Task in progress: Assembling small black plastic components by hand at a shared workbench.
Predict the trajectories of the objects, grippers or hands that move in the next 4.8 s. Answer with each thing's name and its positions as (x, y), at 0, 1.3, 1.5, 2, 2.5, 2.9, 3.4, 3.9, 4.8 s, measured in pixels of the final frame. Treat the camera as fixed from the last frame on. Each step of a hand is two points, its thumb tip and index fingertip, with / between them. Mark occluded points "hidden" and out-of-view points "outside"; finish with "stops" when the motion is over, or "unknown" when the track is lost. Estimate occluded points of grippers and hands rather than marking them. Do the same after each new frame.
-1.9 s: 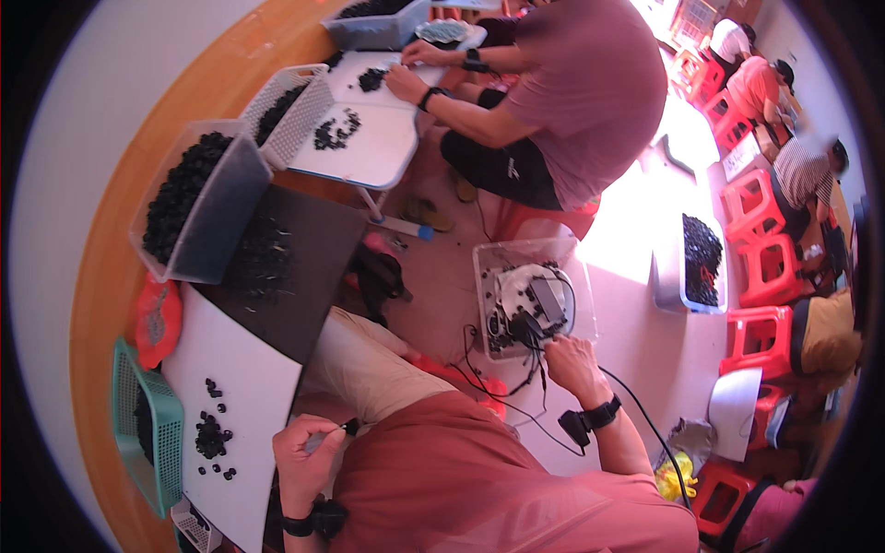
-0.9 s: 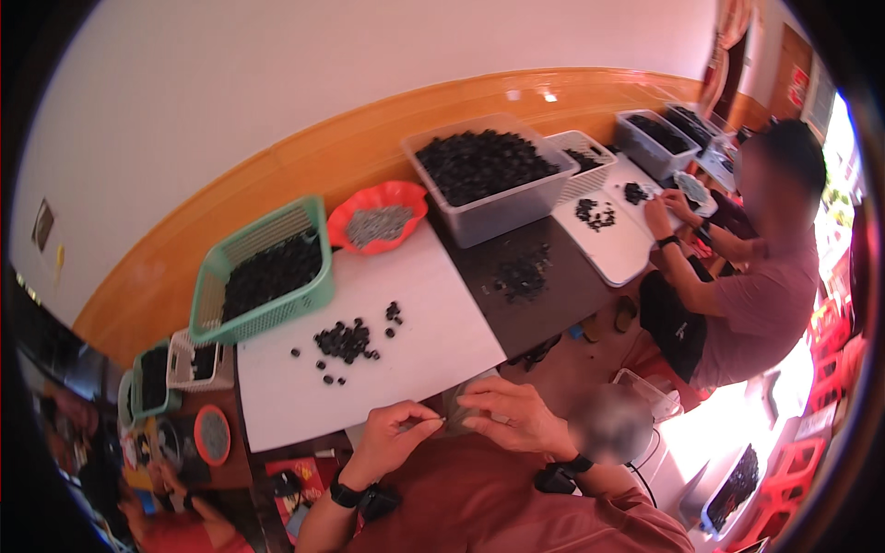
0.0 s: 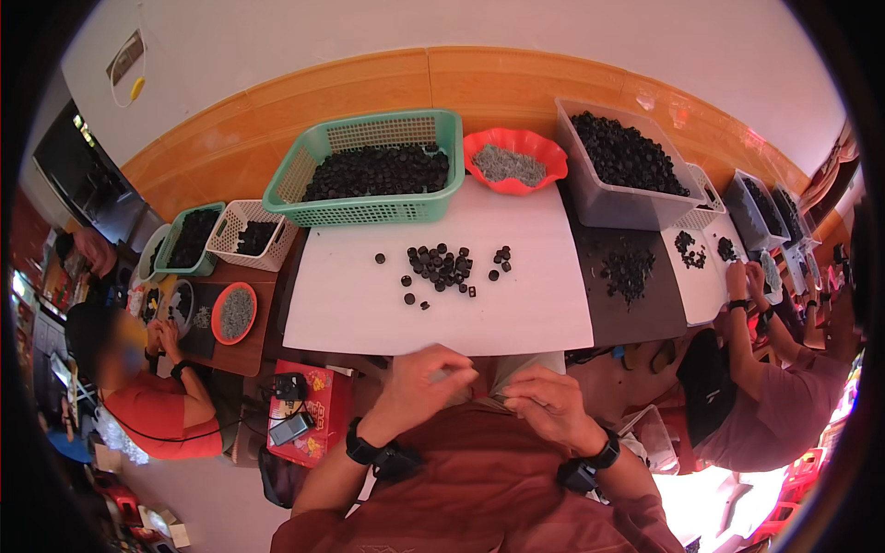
small black plastic plunger: (425, 304) hidden hidden (431, 311) (452, 330) (459, 337) (460, 340) (466, 341) (468, 347)
left hand: (467, 374)/(465, 361) (423, 312)/(429, 302) (425, 303)/(427, 292) (431, 319)/(432, 306) (448, 339)/(450, 325) (454, 344)/(458, 331) (456, 349)/(460, 335) (461, 350)/(465, 337) (464, 355)/(468, 341)
right hand: (506, 402)/(506, 392) (512, 384)/(510, 374) (509, 370)/(507, 361) (492, 345)/(486, 340) (470, 337)/(465, 330) (472, 345)/(469, 337) (474, 347)/(471, 343) (478, 347)/(477, 341) (481, 356)/(478, 350)

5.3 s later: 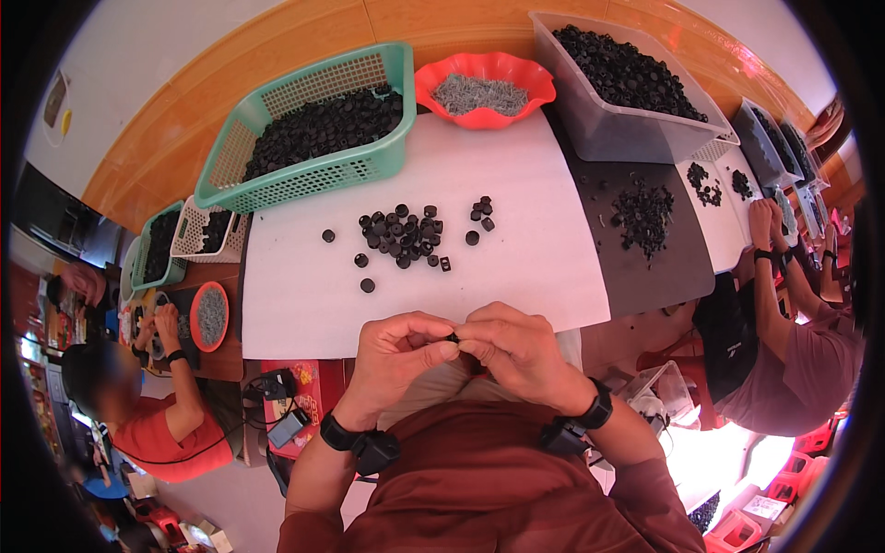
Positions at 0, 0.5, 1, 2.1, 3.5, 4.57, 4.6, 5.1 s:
small black plastic plunger: (452, 337) (459, 334) (458, 333) (461, 322) (476, 319) (454, 323) (451, 323) (431, 318)
round black plastic housing: (368, 285) (368, 285) (368, 285) (368, 285) (382, 295) (410, 315) stops
left hand: (449, 348)/(452, 329) (445, 336)/(451, 318) (439, 329)/(449, 317) (441, 321)/(455, 307) (377, 304)/(382, 288) (393, 317)/(400, 299) stops
right hand: (468, 344)/(457, 333) (460, 347)/(456, 317) (457, 345)/(454, 311) (461, 334)/(464, 314) (472, 330)/(478, 308) (454, 336)/(457, 312) (452, 336)/(454, 312) (434, 330)/(432, 304)

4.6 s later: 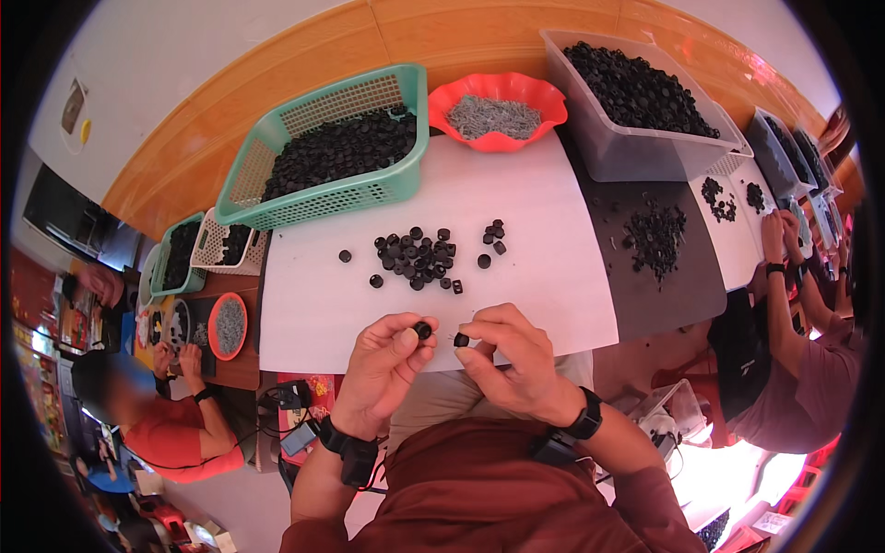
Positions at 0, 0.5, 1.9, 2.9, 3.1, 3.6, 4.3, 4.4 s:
small black plastic plunger: (460, 340) (442, 335) (439, 334) (445, 337) (446, 335) hidden hidden hidden
round black plastic housing: (422, 330) (425, 328) (431, 327) (439, 331) (440, 329) (440, 337) (441, 360) (434, 352)
left hand: (406, 333)/(413, 315) (408, 329)/(419, 315) (417, 331)/(428, 318) (426, 338)/(435, 325) (428, 337)/(436, 323) (431, 344)/(434, 330) (441, 363)/(431, 342) (436, 359)/(426, 340)
right hand: (461, 352)/(463, 329) (444, 346)/(442, 321) (442, 342)/(440, 318) (450, 344)/(445, 324) (449, 341)/(447, 324) (443, 348)/(438, 326) (446, 371)/(437, 352) (449, 366)/(444, 344)

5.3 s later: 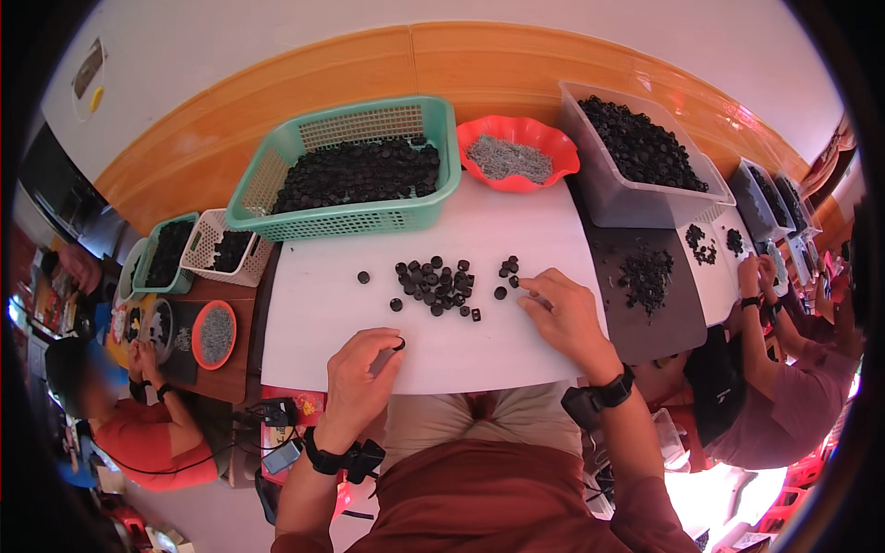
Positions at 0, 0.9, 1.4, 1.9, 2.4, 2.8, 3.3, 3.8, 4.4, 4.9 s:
small black plastic piece: (513, 282) (513, 282) (513, 282) (516, 293) (524, 279) (530, 267) (479, 380) (475, 366) (462, 349) (463, 350)
left hand: (397, 354)/(396, 341) (374, 251)/(370, 241) (416, 320)/(413, 310) (432, 341)/(428, 333) (435, 344)/(432, 337) (433, 342)/(429, 334) (468, 379)/(468, 357) (469, 374)/(469, 360) (457, 353)/(459, 343) (460, 354)/(462, 343)
right hand: (525, 301)/(524, 287) (527, 302)/(525, 285) (521, 305)/(520, 286) (524, 302)/(521, 287) (527, 271)/(512, 256) (538, 278)/(533, 265) (478, 394)/(472, 370) (599, 297)/(599, 288) (554, 199)/(553, 192) (513, 191)/(503, 164)

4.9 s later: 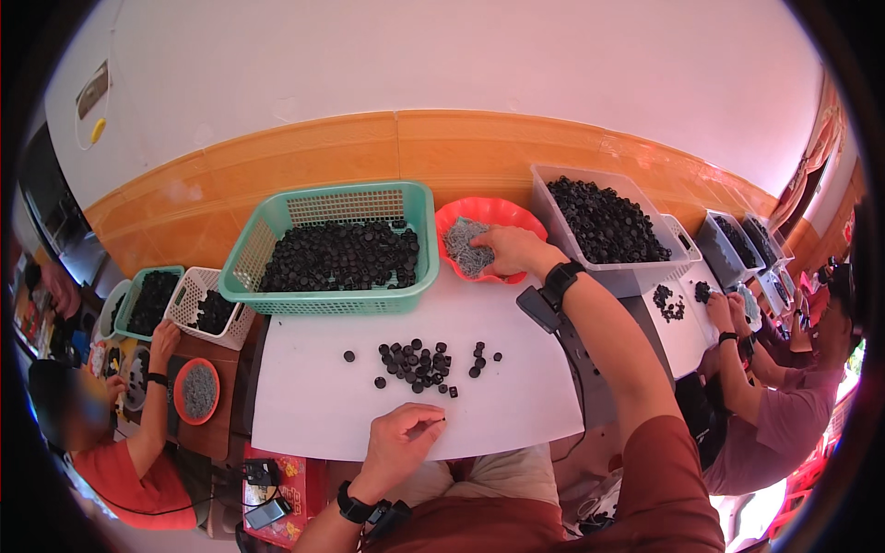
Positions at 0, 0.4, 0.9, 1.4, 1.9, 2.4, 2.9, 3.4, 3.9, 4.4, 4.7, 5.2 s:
pinch of small metal springs: hidden hidden hidden hidden hidden (496, 242) (509, 244) (531, 355) (536, 359) stops
right hand: (486, 271)/(477, 245) (493, 268)/(480, 249) (497, 254)/(490, 240) (496, 250)/(492, 242) (500, 246)/(499, 237) (500, 246)/(500, 238) (512, 250)/(511, 244) (534, 358)/(531, 350) (538, 350)/(533, 341) (542, 349)/(537, 342) (539, 350)/(535, 342) (542, 372)/(549, 367)

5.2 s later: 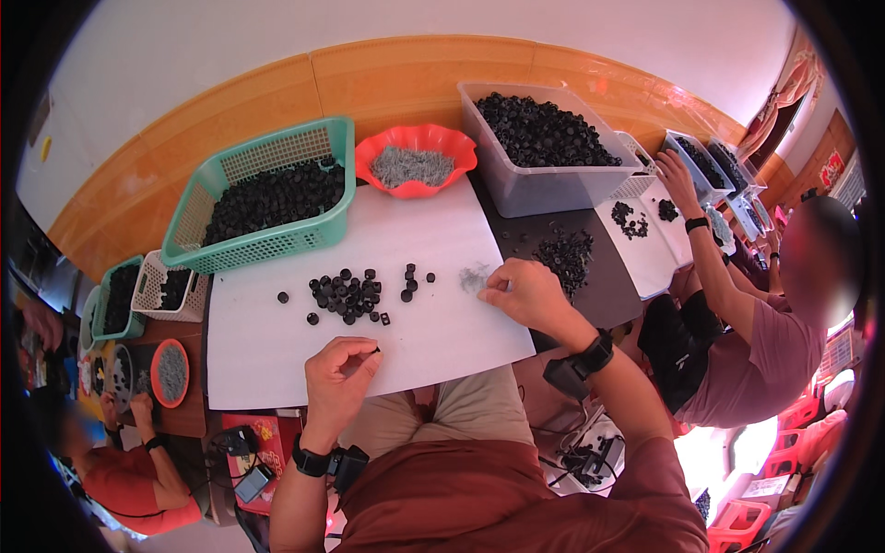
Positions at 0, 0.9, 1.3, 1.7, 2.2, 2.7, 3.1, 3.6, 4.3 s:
small black plastic piece: (376, 350) (374, 346) (418, 374) (436, 386) (443, 386) (444, 379) (452, 376) (458, 381) (450, 367)
left hand: (376, 358)/(374, 348) (372, 355)/(371, 343) (411, 379)/(411, 367) (425, 393)/(428, 378) (434, 393)/(437, 380) (435, 386)/(439, 373) (440, 382)/(445, 370) (441, 378)/(449, 376) (434, 368)/(443, 354)
right hand: (488, 294)/(496, 288) (486, 323)/(482, 316) (447, 370)/(445, 361) (453, 383)/(453, 376) (460, 386)/(459, 383) (457, 381)/(455, 375) (458, 392)/(457, 370) (458, 391)/(455, 367) (453, 378)/(454, 362)

